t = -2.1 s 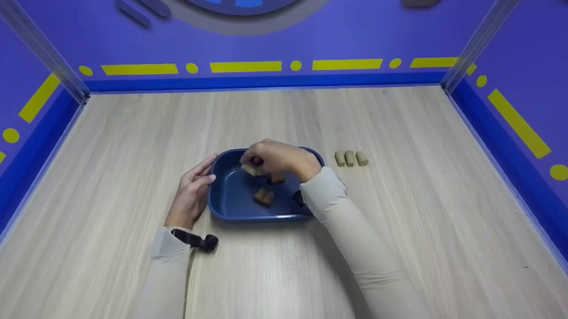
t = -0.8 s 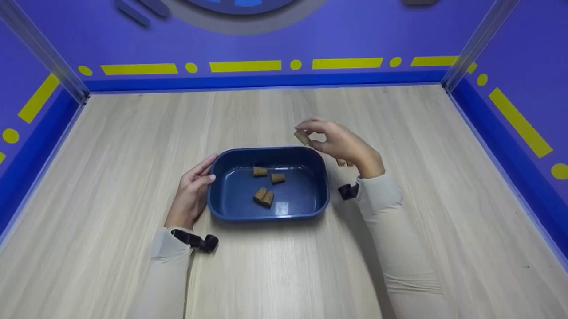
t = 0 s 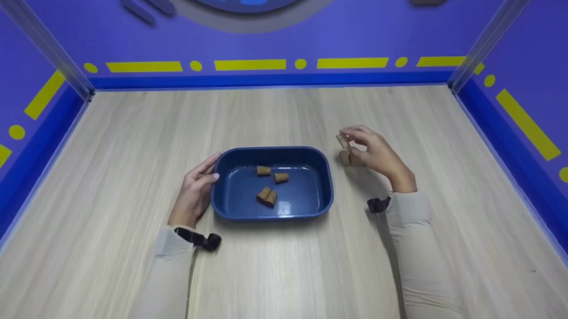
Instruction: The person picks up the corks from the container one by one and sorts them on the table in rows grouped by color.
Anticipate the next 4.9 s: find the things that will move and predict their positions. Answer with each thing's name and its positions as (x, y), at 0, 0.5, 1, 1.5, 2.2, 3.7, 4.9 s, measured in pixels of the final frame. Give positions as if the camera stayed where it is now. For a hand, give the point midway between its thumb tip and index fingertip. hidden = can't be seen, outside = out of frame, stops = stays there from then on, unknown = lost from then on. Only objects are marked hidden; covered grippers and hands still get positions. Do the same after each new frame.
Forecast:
light tan cork: (343, 140) (363, 146) (372, 151) (375, 156) stops
right hand: (349, 145) (367, 149) (377, 153) (380, 158) (380, 157) (324, 140) (282, 176)

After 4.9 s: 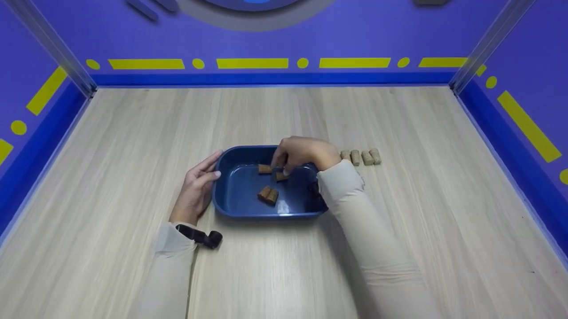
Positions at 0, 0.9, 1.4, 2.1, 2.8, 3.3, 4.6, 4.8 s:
dark brown cork: (282, 176) (282, 176) (280, 171) (278, 181) (278, 181) (281, 166) (341, 157) (344, 161)
right hand: (283, 175) (283, 181) (284, 178) (288, 175) (284, 187) (286, 171) (344, 160) (347, 164)

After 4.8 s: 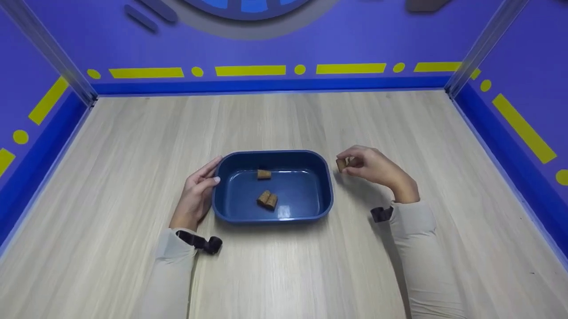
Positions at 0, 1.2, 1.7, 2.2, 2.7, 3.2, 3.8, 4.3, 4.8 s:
dark brown cork: (342, 165) (347, 180) stops
right hand: (345, 168) (352, 183) (354, 180) (352, 166) (339, 157) (315, 155) (286, 162) (274, 172) (268, 179)

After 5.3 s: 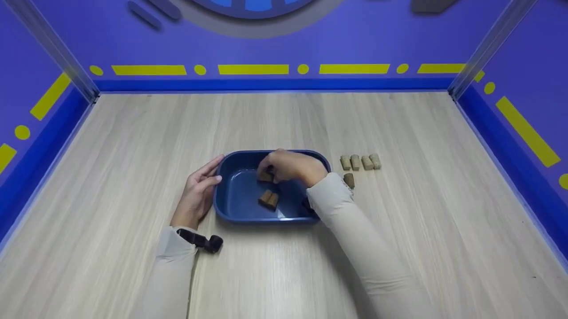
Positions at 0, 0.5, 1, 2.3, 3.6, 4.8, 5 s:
dark brown cork: (265, 177) (268, 181) (269, 181) (307, 157) (361, 176) (359, 180) (359, 180)
right hand: (271, 181) (272, 182) (274, 183) (310, 162) (365, 181) (360, 185) (360, 185)

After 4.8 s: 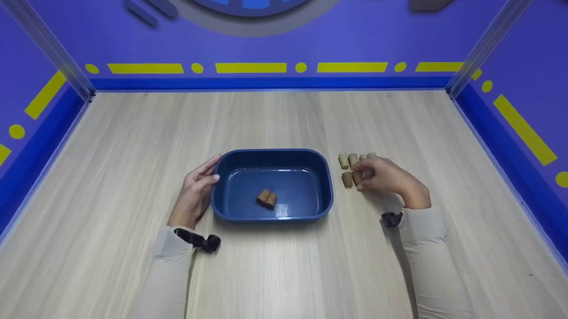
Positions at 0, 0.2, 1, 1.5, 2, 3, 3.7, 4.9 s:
right hand: (358, 183) (358, 184) (358, 170) (345, 161) (322, 156) (276, 179) (265, 196) (269, 199)

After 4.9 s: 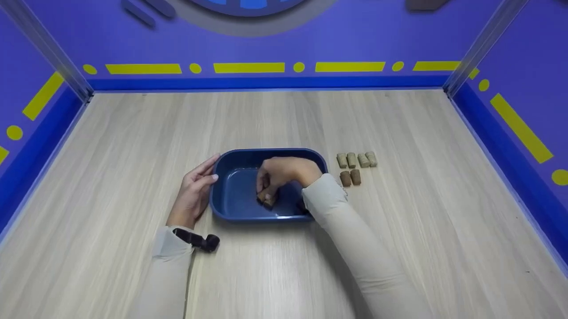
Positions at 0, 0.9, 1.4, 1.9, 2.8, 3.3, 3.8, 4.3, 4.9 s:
dark brown cork: (263, 196) (264, 189) (269, 179) (277, 169) (302, 157) (325, 154) (351, 164) (366, 169) (367, 175)
right hand: (267, 199) (267, 193) (267, 180) (276, 173) (306, 163) (328, 159) (353, 169) (368, 174) (368, 179)

